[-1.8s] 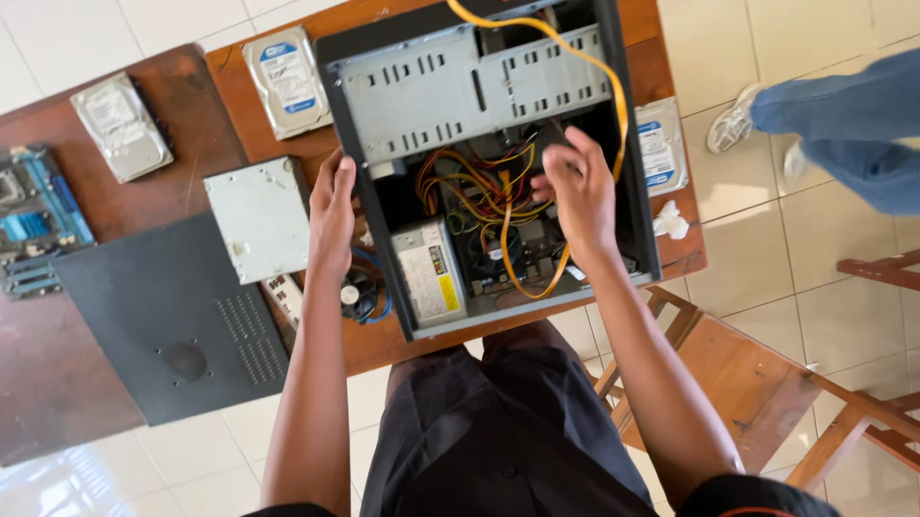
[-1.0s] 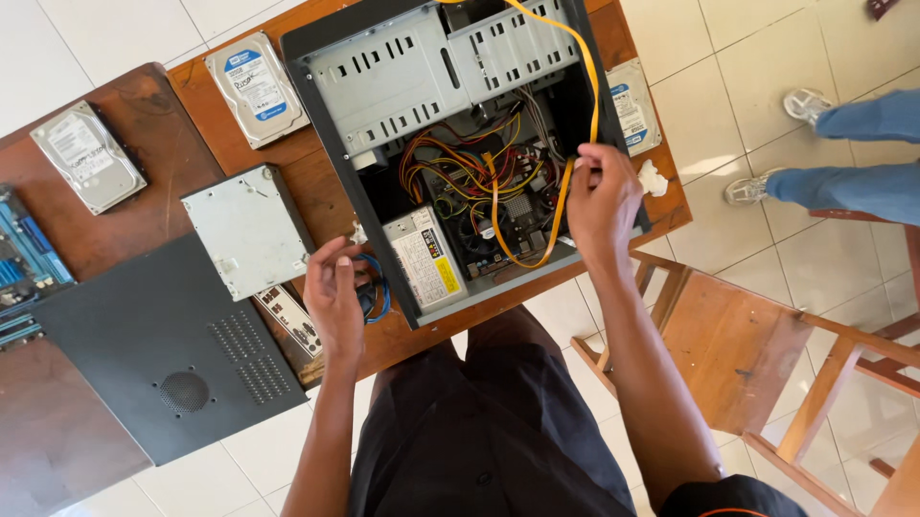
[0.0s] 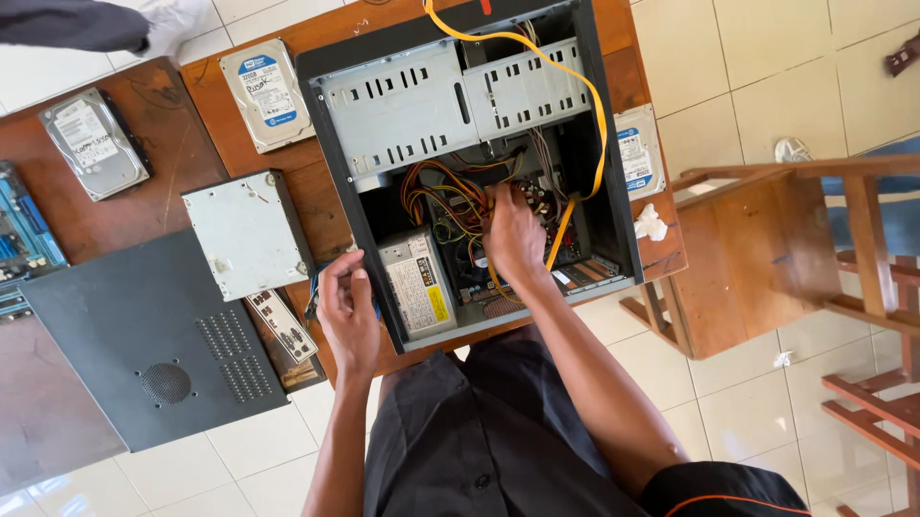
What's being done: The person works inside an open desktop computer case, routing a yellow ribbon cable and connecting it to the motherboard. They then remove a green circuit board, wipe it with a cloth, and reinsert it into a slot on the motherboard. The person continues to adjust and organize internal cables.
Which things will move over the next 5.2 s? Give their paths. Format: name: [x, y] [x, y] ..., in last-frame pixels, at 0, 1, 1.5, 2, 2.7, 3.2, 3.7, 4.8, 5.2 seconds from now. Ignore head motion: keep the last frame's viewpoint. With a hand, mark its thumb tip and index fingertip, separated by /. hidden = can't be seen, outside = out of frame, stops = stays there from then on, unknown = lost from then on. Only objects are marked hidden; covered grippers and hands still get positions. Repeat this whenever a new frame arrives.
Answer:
yellow SATA cable: [552, 258] [516, 298] [414, 214] [422, 147] [460, 93] [609, 37] hidden [589, 100] [522, 109]
yellow SATA cable: [568, 69] [568, 69] [568, 69] [529, 81] [494, 199] [606, 145] hidden [524, 64] [510, 57]
bundle of multicolored power wires: [446, 194] [446, 194] [446, 194] [446, 194] [446, 194] [446, 194] [441, 183] [477, 182] [450, 173]
left hand: [356, 273]/[361, 253] [492, 238]/[501, 218] [346, 198]/[359, 190] [386, 123]/[401, 118] [427, 58]/[441, 56] [400, 165]/[410, 155] [513, 226]/[516, 191] [467, 187]/[469, 172] [496, 207]/[497, 195]
right hand: [499, 225]/[495, 197] [515, 196]/[511, 185] [639, 150]/[636, 136] [575, 126]/[586, 96] [510, 178]/[512, 150] [607, 51]/[598, 48] unknown

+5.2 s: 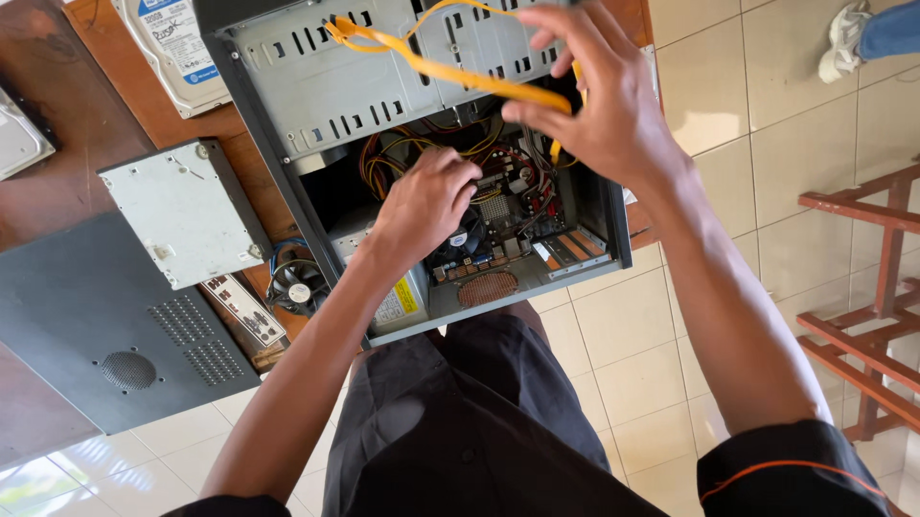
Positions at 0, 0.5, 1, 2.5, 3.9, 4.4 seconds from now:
yellow SATA cable: [496, 86] [451, 173] stops
yellow SATA cable: [482, 6] [514, 87] stops
bundle of multicolored power wires: [417, 148] [399, 159] stops
left hand: [471, 191]/[473, 176] [478, 161]/[484, 141] [463, 158]/[483, 129] [465, 146]/[484, 167] [464, 155]/[476, 166] [463, 156]/[473, 165]
right hand: [501, 110]/[522, 19] [521, 220]/[511, 218] [508, 152]/[505, 151] [510, 146]/[502, 143] [504, 145]/[492, 149] [507, 142]/[494, 149]

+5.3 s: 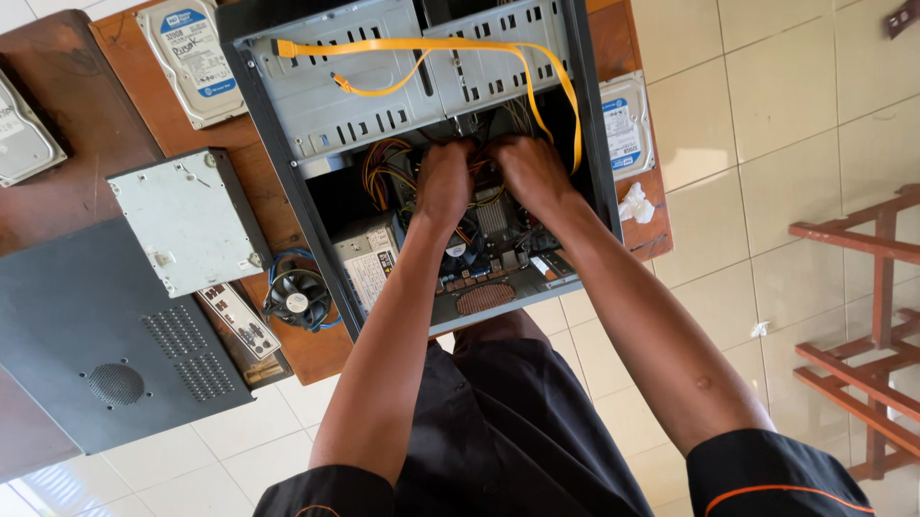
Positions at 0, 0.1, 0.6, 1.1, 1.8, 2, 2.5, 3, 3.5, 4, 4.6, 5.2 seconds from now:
yellow SATA cable: [448, 43] [448, 43] [448, 43] [448, 43] [448, 43] [448, 43] [448, 43] [448, 43] [448, 43] [478, 91] [514, 170] [411, 147]
yellow SATA cable: [529, 46] [529, 46] [529, 46] [529, 46] [529, 46] [529, 46] [529, 46] [529, 46] [529, 46] [471, 41] [483, 90] [445, 85]
bundle of multicolored power wires: [394, 168] [392, 167] [393, 168] [391, 169] [398, 169] [418, 172] [426, 190] stops
left hand: [471, 169]/[473, 150] [471, 166]/[474, 146] [468, 167]/[476, 153] [468, 158]/[475, 154] [481, 181]/[478, 148] [488, 219]/[490, 187] [438, 280]/[444, 269] [436, 279]/[442, 269] [394, 250]/[400, 233] [353, 105]/[357, 86] [358, 201]/[373, 178] [271, 110]/[286, 111]
right hand: [504, 165]/[498, 169] [503, 164]/[499, 169] [507, 163]/[507, 163] [525, 182]/[503, 154] [517, 208]/[499, 195] [544, 241]/[526, 230] [550, 242]/[538, 224] [546, 243]/[534, 227] [544, 186]/[530, 162] [494, 105]/[474, 92] [581, 200]/[571, 188] [677, 127]/[676, 101]

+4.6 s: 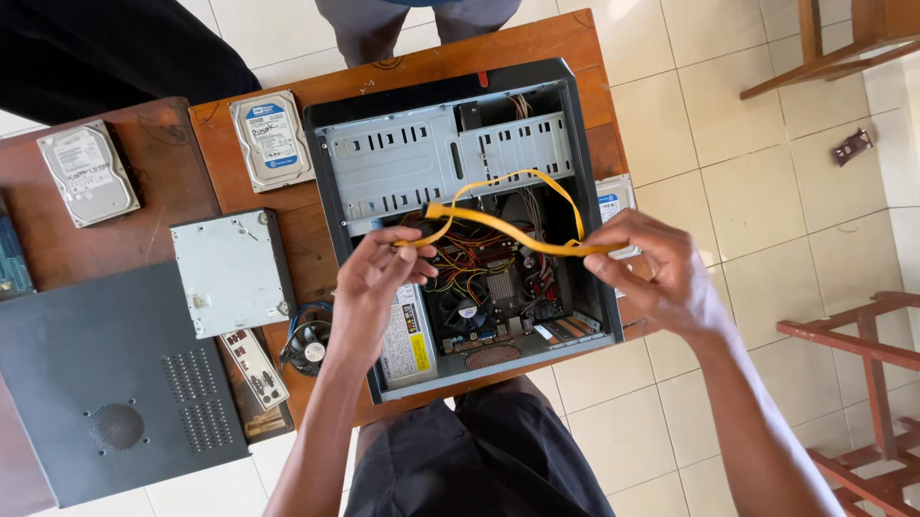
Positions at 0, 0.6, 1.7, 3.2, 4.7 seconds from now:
yellow SATA cable: [525, 241] [441, 217] stops
yellow SATA cable: [515, 174] [479, 171] [495, 161] stops
crumpled white cloth: [629, 283] [629, 283] [517, 273] [513, 282] hidden
left hand: [408, 249]/[418, 234] [349, 178]/[358, 180] [454, 276]/[468, 262] [471, 305]/[483, 291] [469, 304]/[482, 291]
right hand: [583, 259]/[575, 250] [655, 213]/[653, 194] [519, 271]/[516, 264] [516, 276]/[508, 272] [515, 271]/[515, 268]

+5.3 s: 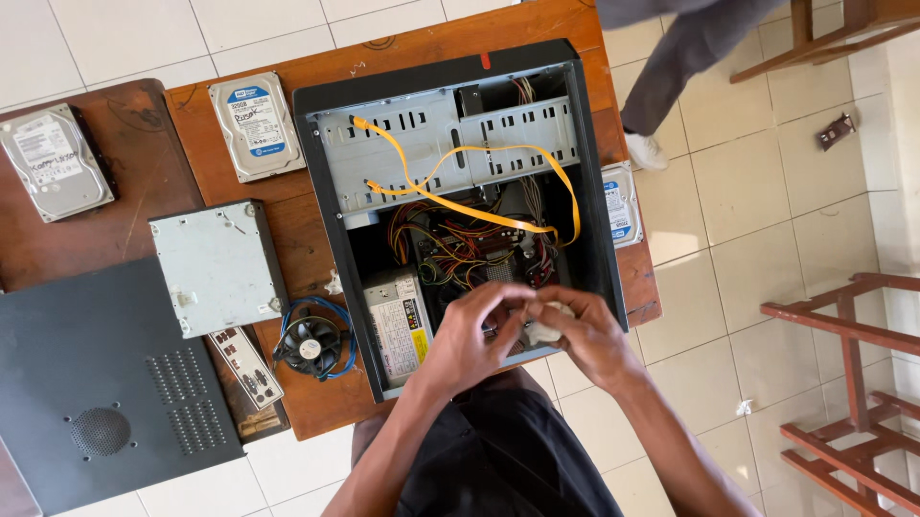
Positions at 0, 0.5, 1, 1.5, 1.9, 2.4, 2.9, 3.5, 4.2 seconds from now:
crumpled white cloth: [546, 325] [563, 291] [518, 296] [511, 304] hidden hidden hidden hidden hidden
left hand: [528, 314]/[537, 294] [318, 349]/[313, 361] [461, 325]/[467, 330] [467, 302]/[469, 295] stops
right hand: [529, 307]/[521, 300] [544, 290]/[557, 276] [514, 290]/[504, 289] [516, 304]/[513, 305] [524, 295]/[515, 303] [522, 296]/[512, 304] [549, 290]/[546, 296] [550, 312]/[550, 318] [532, 272]/[525, 259]

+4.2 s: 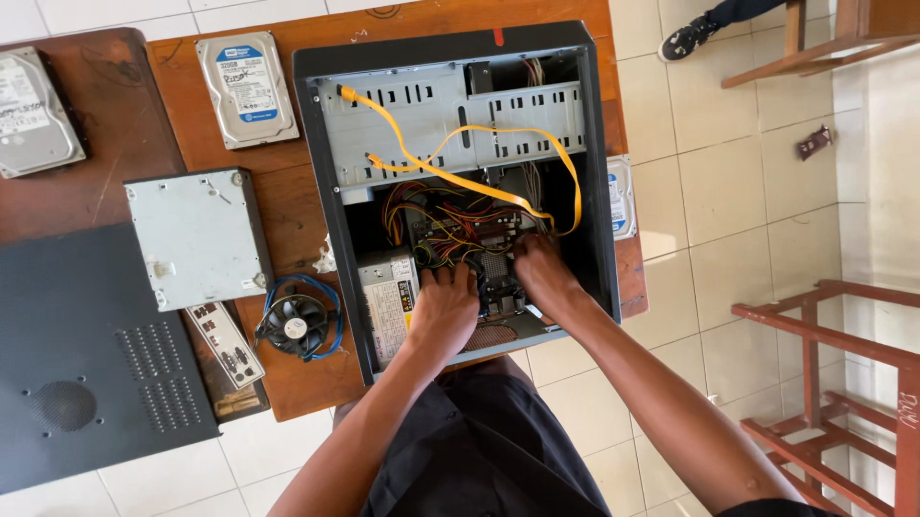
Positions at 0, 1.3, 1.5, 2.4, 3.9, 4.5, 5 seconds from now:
crumpled white cloth: hidden [509, 234] hidden hidden [488, 265] [534, 252] [536, 272]
green RAM stick: hidden hidden hidden hidden [529, 262] [499, 276] [519, 276]
bundle of multicolored power wires: [446, 223] [446, 223] [424, 210] [438, 223] [457, 229] stops
left hand: [462, 299]/[466, 284] [470, 290]/[489, 273] [466, 258]/[481, 246] [452, 280]/[456, 267] [484, 288]/[491, 269] [472, 296]/[475, 274] [472, 299]/[480, 288]
right hand: [525, 267]/[519, 254] [520, 247]/[519, 233] [522, 251]/[510, 239] [515, 238]/[504, 228] [500, 270]/[498, 263] [539, 260]/[537, 258] [545, 279]/[546, 272]

